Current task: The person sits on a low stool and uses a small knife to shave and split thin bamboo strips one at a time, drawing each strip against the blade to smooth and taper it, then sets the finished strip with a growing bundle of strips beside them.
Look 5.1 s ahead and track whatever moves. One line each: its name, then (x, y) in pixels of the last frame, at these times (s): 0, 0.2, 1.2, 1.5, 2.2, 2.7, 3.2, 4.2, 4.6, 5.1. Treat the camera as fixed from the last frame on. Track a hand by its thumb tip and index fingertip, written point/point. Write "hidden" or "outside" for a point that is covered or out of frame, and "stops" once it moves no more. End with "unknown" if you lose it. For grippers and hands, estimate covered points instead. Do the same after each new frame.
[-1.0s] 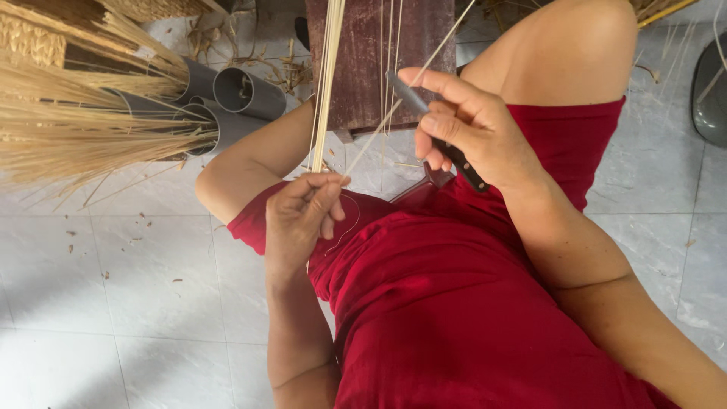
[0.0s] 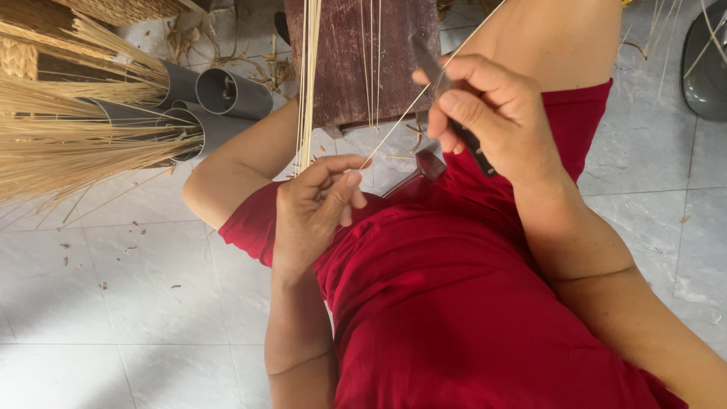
small black-handled knife: (453, 109) (420, 113) (635, 62) (590, 75) (584, 48) (443, 119) (620, 40) (596, 10) (490, 49) outside
thin bamboo strip: (418, 98) (415, 94) (394, 73) (390, 72) (414, 94) (436, 63) outside outside (448, 23) (470, 14)
left hand: (356, 173)/(365, 162) (373, 156)/(384, 146) (314, 172)/(325, 165) (333, 164)/(342, 159) (305, 185)/(311, 180) (360, 154)/(366, 149) (331, 125)/(337, 120) (357, 94)/(363, 88) (400, 92)/(406, 83) (370, 109)/(375, 104)
right hand: (446, 94)/(424, 78) (428, 117)/(420, 91) (674, 1)/(661, 18) (611, 36)/(594, 41) (598, 2)/outside (443, 96)/(424, 77) outside outside (469, 33)/(450, 15) outside

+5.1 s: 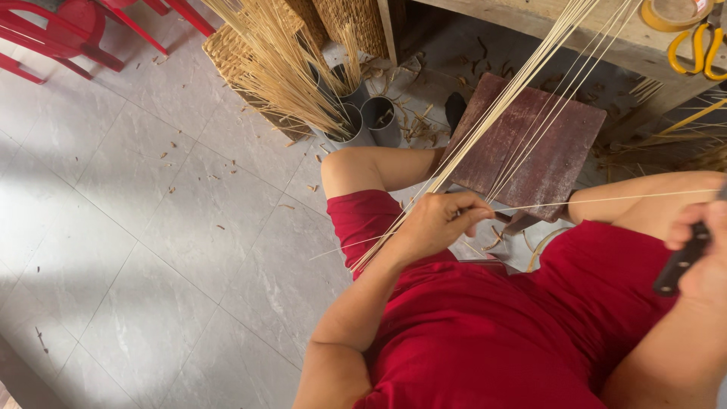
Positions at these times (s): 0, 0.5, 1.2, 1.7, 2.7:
small black-handled knife: (695, 242) (585, 236) (698, 237) (621, 228) (637, 258)
thin bamboo strip: (591, 201) (592, 200) (593, 200) (595, 196) (580, 234)
left hand: (487, 214)/(490, 213) (526, 216)/(531, 213) (501, 215)/(504, 214) (511, 215)/(516, 213) (488, 250)/(492, 247)
right hand: (697, 208)/(694, 194) (584, 219)/(574, 199) (711, 202)/(704, 184) (614, 206)/(603, 192) (628, 242)/(613, 227)

